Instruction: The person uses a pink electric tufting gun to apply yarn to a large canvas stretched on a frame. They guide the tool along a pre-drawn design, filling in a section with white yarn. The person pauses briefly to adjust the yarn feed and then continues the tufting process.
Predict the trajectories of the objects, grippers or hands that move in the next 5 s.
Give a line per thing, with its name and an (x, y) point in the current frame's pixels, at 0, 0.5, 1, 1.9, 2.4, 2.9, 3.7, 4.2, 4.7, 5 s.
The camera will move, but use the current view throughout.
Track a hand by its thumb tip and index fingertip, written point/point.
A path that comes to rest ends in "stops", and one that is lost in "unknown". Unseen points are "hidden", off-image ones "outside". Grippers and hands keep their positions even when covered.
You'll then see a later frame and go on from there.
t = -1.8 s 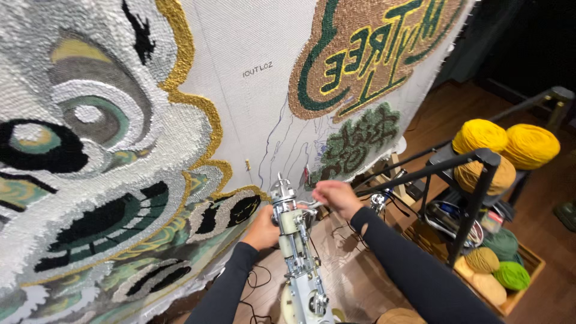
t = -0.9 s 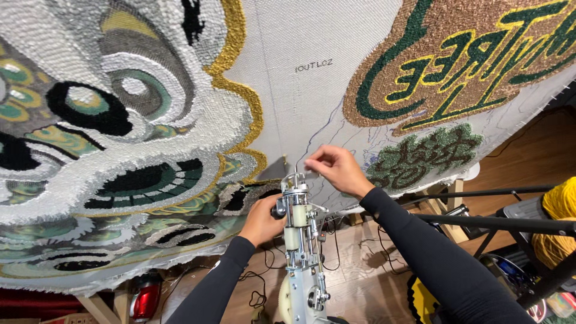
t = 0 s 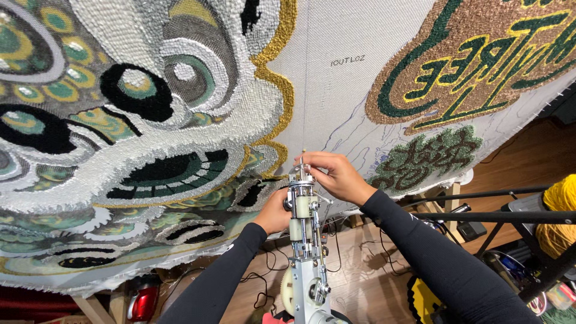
wire yarn threader with red tag: hidden hidden hidden (309, 176) (275, 177) (275, 178) (276, 183) (277, 157) (350, 175) (382, 182)
white yarn strand: (337, 217) (337, 217) (337, 217) (337, 217) (318, 195) (321, 189) (318, 188) (325, 191) (328, 189) (342, 171)
left hand: (305, 211)/(302, 195) (303, 215)/(299, 200) (301, 218)/(299, 202) (297, 218)/(294, 203) (299, 219)/(296, 203) (301, 217)/(300, 202) (298, 215)/(297, 203) (303, 218)/(302, 204) (296, 212)/(297, 189) (291, 208)/(293, 192)
right hand: (309, 170)/(298, 162) (301, 172)/(288, 170) (300, 173)/(293, 163) (334, 181)/(325, 173) (330, 190)/(324, 183) (328, 180)/(324, 172) (309, 170)/(297, 166) (305, 175)/(288, 171) (316, 176)/(309, 175) (368, 186)/(367, 184)

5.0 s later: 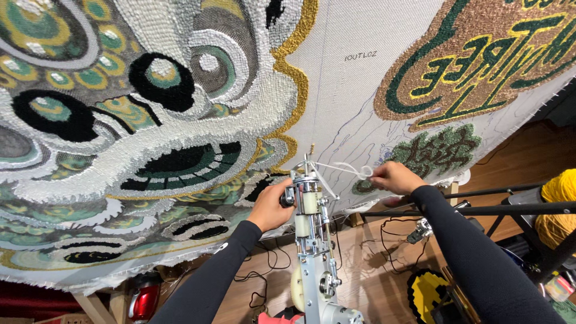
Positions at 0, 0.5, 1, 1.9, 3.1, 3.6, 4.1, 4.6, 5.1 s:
pink and silver tufting gun: (313, 256) (314, 251) (312, 247) (296, 247) (292, 236) (282, 248) (280, 272) (284, 243) (274, 200)
wire yarn threader with red tag: (382, 177) (338, 196) (343, 185) (349, 168) stops
white yarn strand: (342, 168) (322, 180) (320, 174) (295, 173) (359, 168) (377, 183) (374, 206) (369, 199) (270, 224)
left hand: (297, 200)/(299, 185) (293, 201)/(298, 188) (295, 199)/(294, 192) (278, 198)/(275, 190) (239, 193)/(229, 202) (225, 205)/(216, 221) (216, 235)/(211, 250) (217, 245)/(216, 234) (207, 215)/(209, 207)
right hand: (370, 180)/(368, 179) (338, 187)/(335, 190) (322, 196)/(315, 195) (377, 125)/(380, 124) (419, 170)/(411, 176) (467, 193)/(460, 202) (466, 210)/(457, 216) (354, 229)/(352, 226) (316, 231)/(312, 213)

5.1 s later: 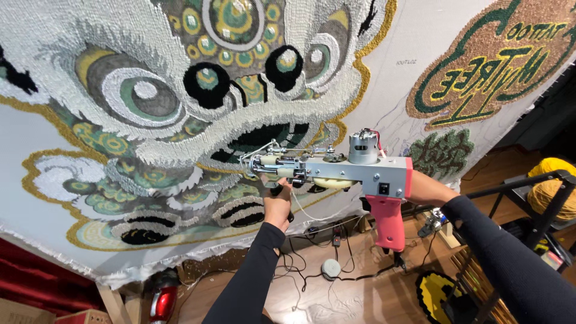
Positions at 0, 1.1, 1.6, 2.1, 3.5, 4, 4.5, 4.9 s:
pink and silver tufting gun: (347, 172) (276, 220) (254, 231) (242, 227) (210, 224) (199, 224) (196, 223) (194, 223)
white yarn strand: (311, 214) (49, 318) stops
left hand: (289, 185)/(288, 180) (221, 226)/(220, 224) (200, 231)/(203, 230) (199, 228)/(203, 230) (184, 206)/(185, 216) (175, 203)/(172, 214) (173, 200)/(170, 211) (168, 199)/(164, 207)
right hand: (389, 191)/(382, 179) (304, 240)/(302, 234) (269, 252)/(273, 251) (247, 254)/(252, 260) (191, 255)/(199, 255) (180, 255)/(185, 257) (176, 253)/(178, 256) (172, 252)/(173, 256)

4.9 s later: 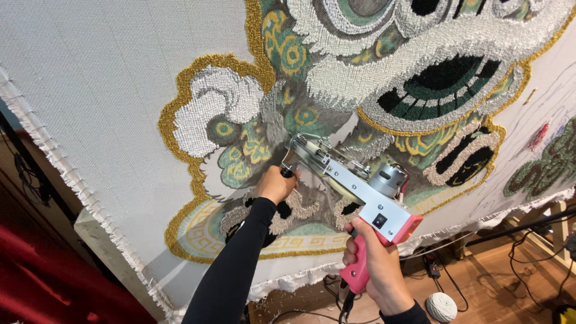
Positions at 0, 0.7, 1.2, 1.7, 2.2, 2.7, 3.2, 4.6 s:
pink and silver tufting gun: (358, 191) (361, 188) (388, 189) (413, 197) (397, 205) (388, 197) (358, 192) (402, 201)
left hand: (301, 172)/(292, 185) (302, 171)/(293, 182) (335, 184)/(334, 185) (350, 193)/(347, 198) (339, 201)/(344, 206) (332, 197)/(335, 200) (320, 181)/(321, 182) (345, 191)/(345, 198)
right hand: (357, 221)/(352, 230) (360, 221)/(352, 230) (408, 234)/(390, 234) (444, 245)/(429, 248) (425, 250)/(401, 250) (410, 238)/(389, 242) (365, 227)/(361, 225) (427, 247)/(402, 242)

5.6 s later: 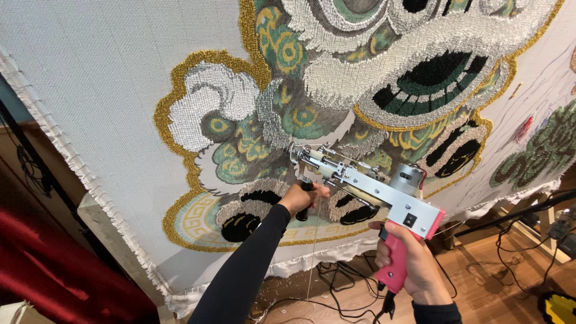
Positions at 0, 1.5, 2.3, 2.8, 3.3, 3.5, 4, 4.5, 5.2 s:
pink and silver tufting gun: (373, 190) (347, 181) (395, 187) (397, 196) (408, 200) (405, 200) (401, 202) (391, 201) (386, 206)
left hand: (326, 190)/(326, 193) (302, 166)/(302, 172) (338, 183)/(340, 188) (327, 181)/(324, 181) (288, 156)/(281, 157) (285, 155)/(283, 157) (297, 174)/(295, 175) (336, 202)/(327, 181) (328, 203)/(328, 209)
right hand: (389, 225)/(374, 227) (344, 209)/(338, 216) (419, 228)/(395, 227) (420, 241)/(396, 238) (426, 248)/(401, 242) (424, 249)/(400, 243) (419, 250)/(395, 244) (415, 249)/(391, 247) (411, 251)/(392, 249)

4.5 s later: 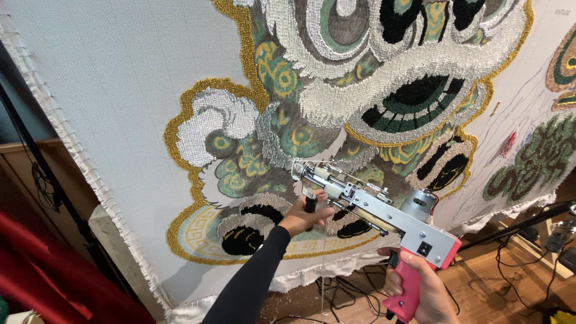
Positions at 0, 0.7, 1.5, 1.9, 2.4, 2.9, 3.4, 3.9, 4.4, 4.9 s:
pink and silver tufting gun: (383, 211) (379, 216) (370, 208) (367, 203) (341, 197) (341, 193) (343, 192) (344, 190) (356, 192) (385, 201)
left hand: (331, 211)/(323, 192) (324, 213)/(325, 218) (319, 213)/(317, 219) (317, 207)/(316, 212) (304, 190)/(304, 192) (300, 182)/(297, 187) (300, 180)/(295, 192) (300, 179)/(296, 189) (315, 185)/(312, 176) (337, 198)/(333, 203)
right hand: (405, 255)/(384, 254) (402, 257)/(384, 256) (388, 243)/(371, 246) (382, 237)/(368, 240) (343, 225)/(342, 226) (339, 222)/(333, 228) (341, 219)/(334, 227) (342, 218)/(334, 227) (363, 222)/(349, 224) (405, 241)/(382, 238)

